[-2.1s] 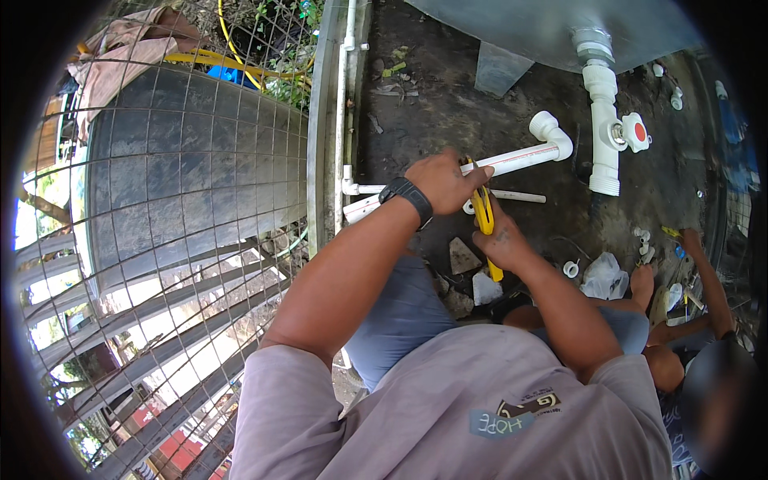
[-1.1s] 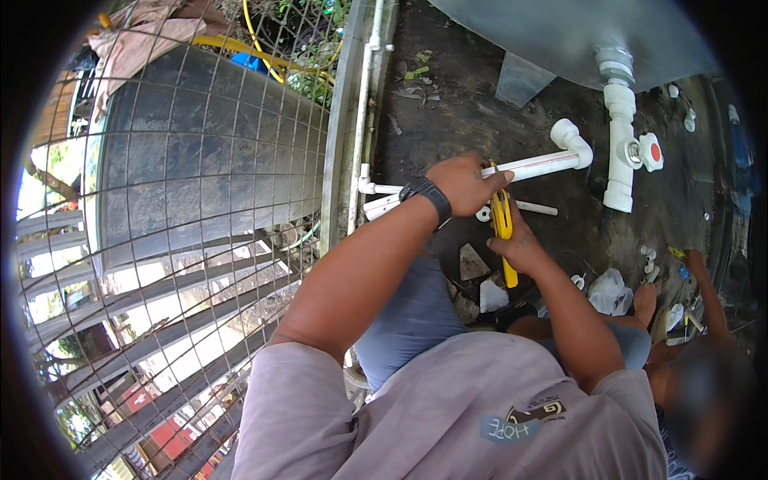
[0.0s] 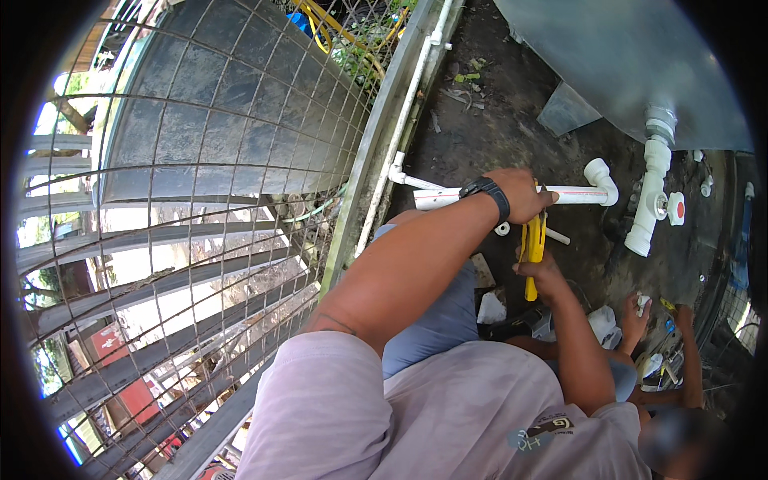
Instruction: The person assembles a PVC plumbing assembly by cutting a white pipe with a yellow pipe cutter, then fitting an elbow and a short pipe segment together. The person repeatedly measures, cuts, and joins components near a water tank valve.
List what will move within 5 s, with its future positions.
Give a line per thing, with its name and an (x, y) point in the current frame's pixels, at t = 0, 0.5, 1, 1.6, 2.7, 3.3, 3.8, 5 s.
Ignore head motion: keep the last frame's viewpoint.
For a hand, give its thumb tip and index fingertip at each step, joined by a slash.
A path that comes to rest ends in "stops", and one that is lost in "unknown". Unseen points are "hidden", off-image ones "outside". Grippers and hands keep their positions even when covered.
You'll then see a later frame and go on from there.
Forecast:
white pipe with elbow fitting: (552, 194) (541, 190) (530, 181) (536, 189) (534, 188) (526, 188) (527, 191) (532, 187)
yellow pipe cutter: (535, 241) (525, 235) (512, 227) stops
left hand: (556, 198)/(522, 191) (545, 195)/(511, 189) (524, 183)/(496, 171) (542, 204)/(512, 162) (535, 194)/(505, 167) (500, 215)/(493, 190) (497, 210)/(490, 194) (539, 199)/(506, 170)
right hand: (516, 268)/(519, 248) (506, 260)/(513, 246) (496, 248)/(510, 234) (501, 256)/(516, 226) (502, 255)/(512, 238) (503, 253)/(514, 243) (507, 253)/(516, 240) (497, 255)/(506, 228)

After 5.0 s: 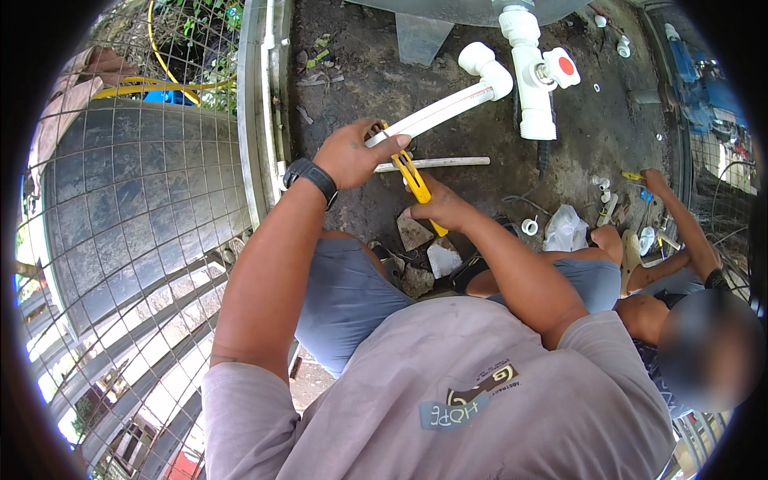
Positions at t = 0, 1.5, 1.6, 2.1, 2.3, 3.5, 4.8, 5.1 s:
white pipe with elbow fitting: (402, 131) (426, 130) (424, 129) (418, 106) (418, 106) (420, 109) stops
yellow pipe cutter: (413, 179) (420, 164) (418, 163) (416, 135) (416, 134) (420, 132) (422, 136) (425, 136)
left hand: (407, 140)/(374, 128) (446, 211)/(441, 200) (443, 208)/(439, 199) (440, 168)/(446, 169) (439, 165)/(447, 166) (441, 167)/(445, 170) (446, 175)/(443, 173) (430, 182)/(427, 178)
right hand: (408, 211)/(410, 180) (406, 181)/(408, 186) (405, 179)/(408, 185) (404, 150)/(414, 155) (403, 150)/(418, 155) (409, 147)/(420, 150) (418, 152)/(425, 157) (419, 152)/(427, 154)

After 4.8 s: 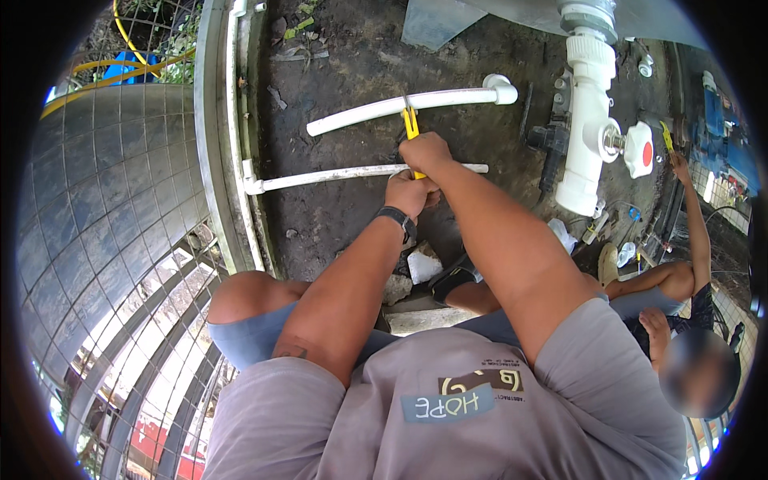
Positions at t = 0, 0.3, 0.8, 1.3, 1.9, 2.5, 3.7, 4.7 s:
white pipe with elbow fitting: (415, 101) (421, 97) (408, 126) (395, 142) (365, 165) (374, 170) (353, 153) (394, 131)
yellow pipe cutter: (413, 132) (416, 132) (409, 166) (398, 174) (381, 201) (387, 206) (382, 184) (399, 184)
left hand: (437, 182)/(433, 177) (418, 189)/(415, 183) (362, 176)/(349, 158) (361, 203)/(349, 187) (336, 229)/(329, 216) (344, 230)/(340, 214) (353, 207)/(335, 160) (334, 168)/(328, 146)
right hand: (406, 149)/(413, 153) (407, 150)/(415, 150) (406, 192)/(414, 165) (393, 215)/(404, 158) (382, 250)/(377, 178) (384, 242)/(390, 186) (392, 221)/(382, 158) (388, 222)/(392, 205)

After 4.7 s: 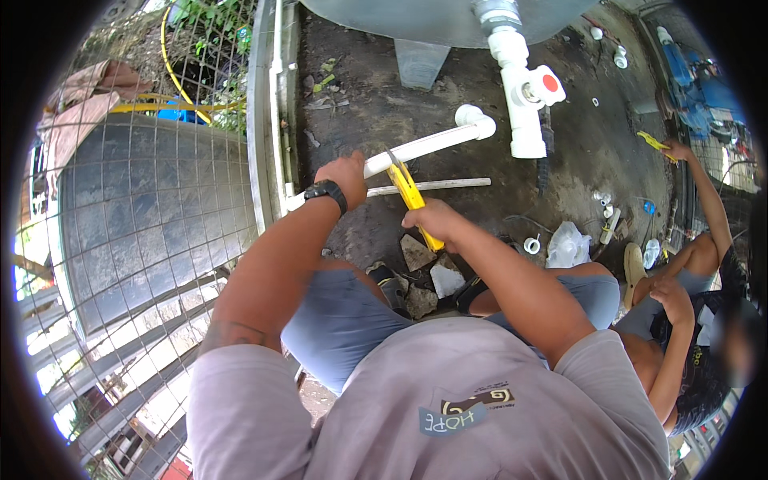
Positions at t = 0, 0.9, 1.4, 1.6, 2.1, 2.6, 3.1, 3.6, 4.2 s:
white pipe with elbow fitting: (402, 152) (404, 173) (410, 178) (411, 178) (408, 182) (409, 179) (395, 163) (378, 182) (368, 170)
yellow pipe cutter: (410, 194) (412, 204) (418, 214) (417, 213) (416, 215) (416, 216) (404, 202) (391, 216) (388, 205)
left hand: (357, 184)/(352, 168) (366, 196)/(365, 189) (369, 198)/(368, 192) (369, 200)/(368, 194) (368, 206)/(368, 200) (383, 220)/(370, 219) (365, 214)/(351, 206) (343, 225)/(335, 212) (335, 218)/(328, 205)
right hand: (402, 224)/(408, 215) (407, 228)/(412, 227) (408, 237)/(411, 240) (411, 240)/(415, 238) (414, 244)/(419, 242) (417, 246)/(418, 218) (394, 234)/(397, 186) (380, 242)/(379, 203) (388, 229)/(387, 205)

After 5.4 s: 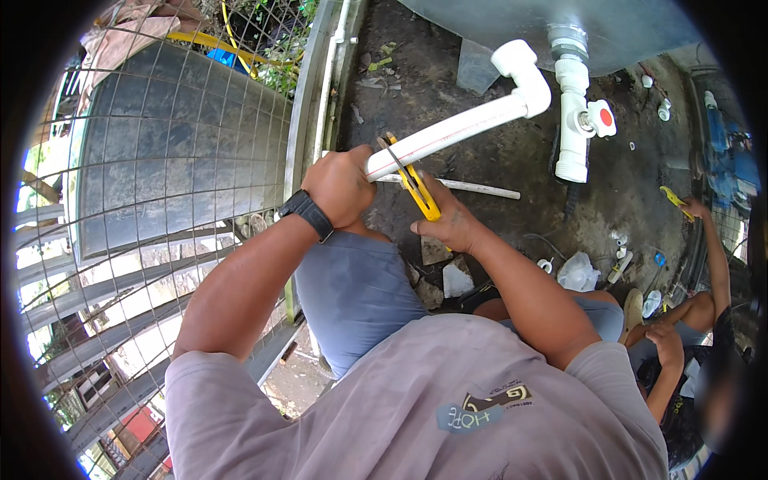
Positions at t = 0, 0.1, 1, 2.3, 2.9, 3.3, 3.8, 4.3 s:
white pipe with elbow fitting: (408, 150) (413, 155) (402, 132) (412, 158) (397, 141) (397, 140) stops
yellow pipe cutter: (418, 192) (422, 195) (419, 176) (422, 191) (411, 188) (413, 184) (411, 175) (414, 173)
left hand: (366, 178)/(365, 170) (368, 179)/(368, 170) (368, 171)/(364, 161) (382, 189)/(376, 175) (364, 174)/(358, 165) stops
right hand: (415, 223)/(424, 178) (416, 224)/(424, 185) (421, 199)/(434, 190) (420, 215)/(430, 165) (413, 221)/(420, 194) (418, 211)/(433, 201) (418, 195)/(428, 191) (420, 193)/(428, 182)

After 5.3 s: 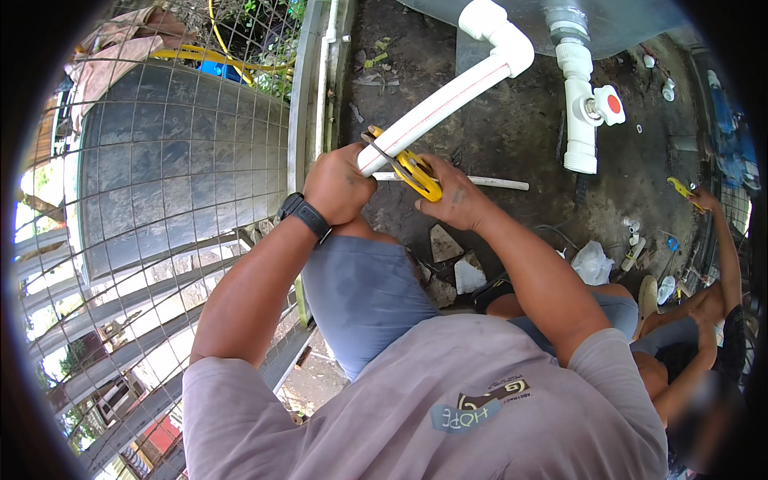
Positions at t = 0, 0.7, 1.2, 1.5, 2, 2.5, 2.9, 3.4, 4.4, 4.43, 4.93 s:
white pipe with elbow fitting: (395, 139) (403, 133) (393, 118) (399, 125) (397, 122) (401, 121) (410, 114) (464, 121) (469, 142) stops
yellow pipe cutter: (416, 175) (421, 173) (425, 153) (430, 157) (430, 156) (429, 159) (422, 160) (457, 157) (465, 172) stops
left hand: (370, 176)/(369, 165) (386, 173)/(373, 121) (386, 160)/(364, 112) (392, 159)/(367, 113) (393, 158)/(368, 115) (392, 158)/(361, 115) (395, 185)/(373, 139) (474, 224)/(474, 203) (488, 222)/(489, 216) stops
right hand: (424, 201)/(425, 156) (426, 200)/(426, 161) (442, 187)/(423, 141) (448, 193)/(430, 146) (443, 191)/(432, 147) (444, 191)/(435, 156) (428, 192)/(434, 162) (444, 182)/(454, 180) (452, 193)/(456, 195) stops

